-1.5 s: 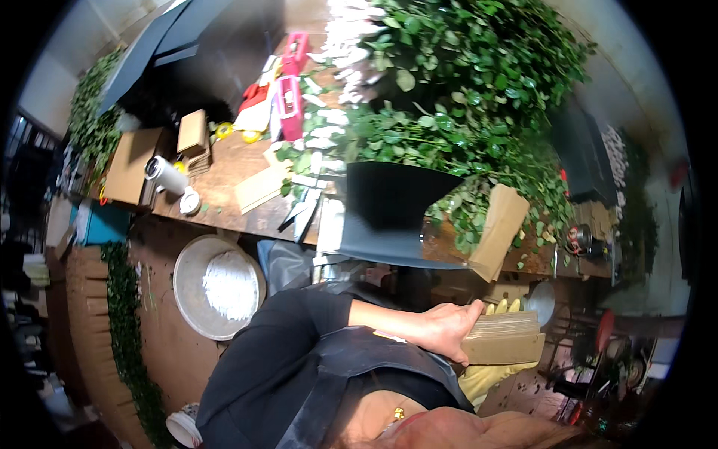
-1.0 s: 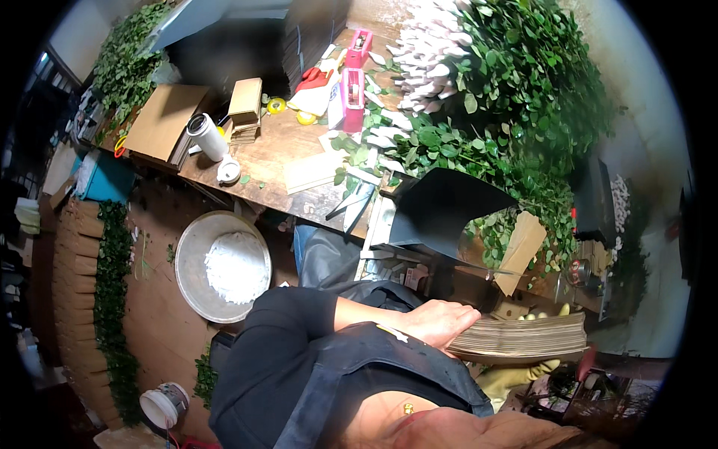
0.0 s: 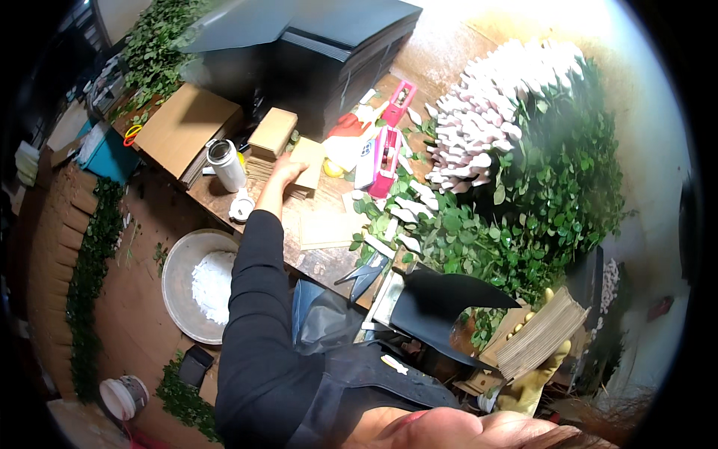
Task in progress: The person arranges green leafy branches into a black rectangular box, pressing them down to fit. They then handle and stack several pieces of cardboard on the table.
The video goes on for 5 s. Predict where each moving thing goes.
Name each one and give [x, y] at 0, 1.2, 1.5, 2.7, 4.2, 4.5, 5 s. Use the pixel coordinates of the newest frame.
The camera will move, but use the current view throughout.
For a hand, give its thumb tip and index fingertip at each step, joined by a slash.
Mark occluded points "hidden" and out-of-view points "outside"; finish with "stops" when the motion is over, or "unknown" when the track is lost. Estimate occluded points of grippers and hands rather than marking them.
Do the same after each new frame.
thick stack of brown cardboard cards: [541, 335] [279, 139] [322, 149] [310, 149] stops
stack of brown cardboard cards: [496, 350] [496, 350] [496, 350] [479, 353] [369, 243] [324, 208] [308, 215]
fanned stack of brown cardboard cards: [516, 322] [516, 322] [516, 322] [521, 336] [581, 360] [472, 303] [377, 270]
left hand: [310, 163]/[298, 150] [275, 144]/[258, 141] [319, 138]/[298, 120] [502, 354]/[497, 332] [374, 255]/[357, 208] [323, 209]/[311, 186] [347, 264]/[363, 251]
right hand: [569, 348]/[553, 292] [546, 357]/[552, 343] [499, 368]/[507, 372] [499, 359]/[501, 348] [604, 378]/[593, 332] [512, 306]/[479, 273] [404, 262]/[401, 250]

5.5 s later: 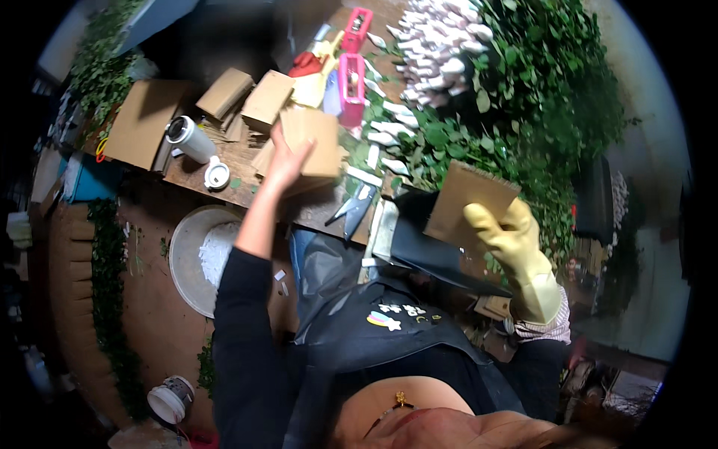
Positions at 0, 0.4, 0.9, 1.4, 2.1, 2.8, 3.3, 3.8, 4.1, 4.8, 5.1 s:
single brown cardboard card: [469, 207] [465, 250] [484, 241] [427, 230] [410, 232] [403, 235] [411, 232] [416, 225] [421, 227] [419, 227] [424, 224]
black corrugated wrapping sheet: [426, 241] [426, 241] [435, 257] [428, 249] [420, 251] [423, 251] [436, 241] [421, 233] [424, 237] [420, 236] [423, 229]
leafy rose stem with white bud sleeve: hidden hidden hidden hidden hidden hidden hidden [439, 122] [458, 108] [475, 159] [424, 251]
left hand: [315, 140]/[283, 122] [364, 205]/[359, 199] [398, 221]/[385, 219] [369, 224]/[353, 227] [385, 246]/[394, 234] [372, 247]/[388, 228] [374, 252]/[389, 233] [377, 253]/[387, 235] [376, 249]/[389, 232] [374, 249]/[389, 233] [384, 250]/[389, 227]
right hand: [466, 213]/[460, 189] [461, 259]/[463, 250] [479, 252]/[474, 241] [418, 231]/[410, 233] [396, 226]/[401, 243] [426, 266]/[432, 232] [449, 207]/[447, 186] [487, 151]/[493, 143] [519, 159]/[518, 148] [545, 187]/[546, 172] [522, 220]/[516, 202]

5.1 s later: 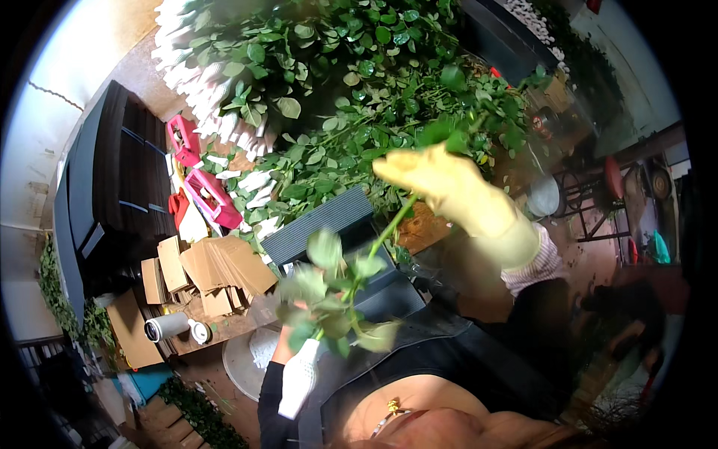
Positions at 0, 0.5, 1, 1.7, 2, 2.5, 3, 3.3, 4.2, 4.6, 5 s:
leafy rose stem with white bud sleeve: [346, 292] [387, 264] [386, 260] [386, 260] [386, 260] hidden hidden hidden hidden hidden hidden
leafy rose stem with white bud sleeve: hidden hidden [305, 153] [383, 244] [383, 244] hidden hidden hidden hidden hidden hidden
leafy rose stem with white bud sleeve: hidden hidden hidden [338, 164] [335, 132] [362, 239] [395, 244] hidden hidden hidden hidden
leafy rose stem with white bud sleeve: hidden hidden hidden hidden hidden hidden [348, 151] [328, 130] [393, 228] [392, 237] hidden
left hand: [341, 291]/[334, 266] [348, 296]/[345, 278] [348, 294]/[345, 281] [345, 287]/[344, 270] [343, 283]/[345, 270] [337, 282]/[324, 257] [341, 274]/[333, 262] [337, 273]/[332, 262] [338, 268]/[325, 252] [340, 268]/[329, 251] [340, 271]/[330, 255]
right hand: [424, 175]/[399, 169] [443, 225]/[437, 218] [398, 144]/[379, 129] [393, 164]/[391, 162] [379, 118]/[374, 109] [453, 189]/[433, 189] [406, 145]/[398, 137] [394, 114]/[386, 101] [466, 208]/[455, 198] [410, 176]/[408, 159] [395, 115]/[388, 96]

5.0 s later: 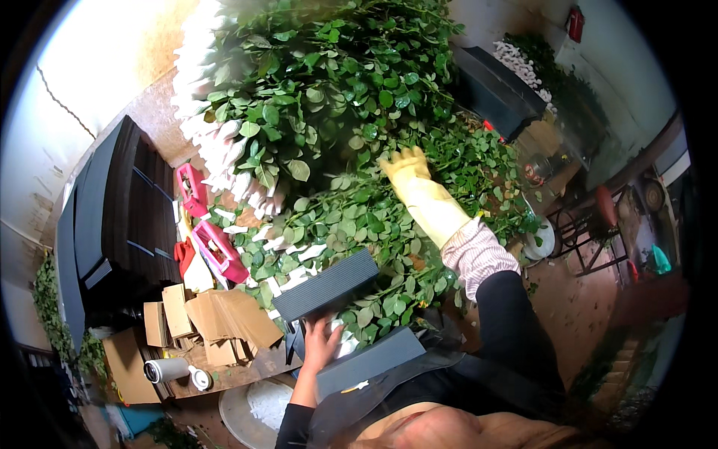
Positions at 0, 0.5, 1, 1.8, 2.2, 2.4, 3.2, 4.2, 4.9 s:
black corrugated wrapping sheet: [348, 320] [348, 316] [347, 315] [355, 307] [357, 322] [358, 323] stops
leafy rose stem with white bud sleeve: [348, 200] [314, 172] [283, 81] hidden hidden hidden hidden hidden hidden
leafy rose stem with white bud sleeve: hidden hidden hidden [363, 282] [357, 297] [359, 296] [360, 295] [363, 301] [368, 284]
left hand: [340, 329]/[330, 314] [344, 327]/[335, 313] [344, 330]/[334, 315] [341, 320]/[334, 309] [348, 323]/[332, 306] [345, 319]/[331, 309] [322, 317]/[323, 319] [342, 332]/[338, 334] [354, 332]/[351, 328]
right hand: [388, 175]/[381, 157] [349, 156]/[342, 144] [315, 67]/[313, 55] [413, 276]/[406, 265] [355, 314]/[348, 297] [360, 304]/[350, 290] [363, 300]/[353, 286] [367, 323]/[362, 289] [385, 306]/[367, 285]

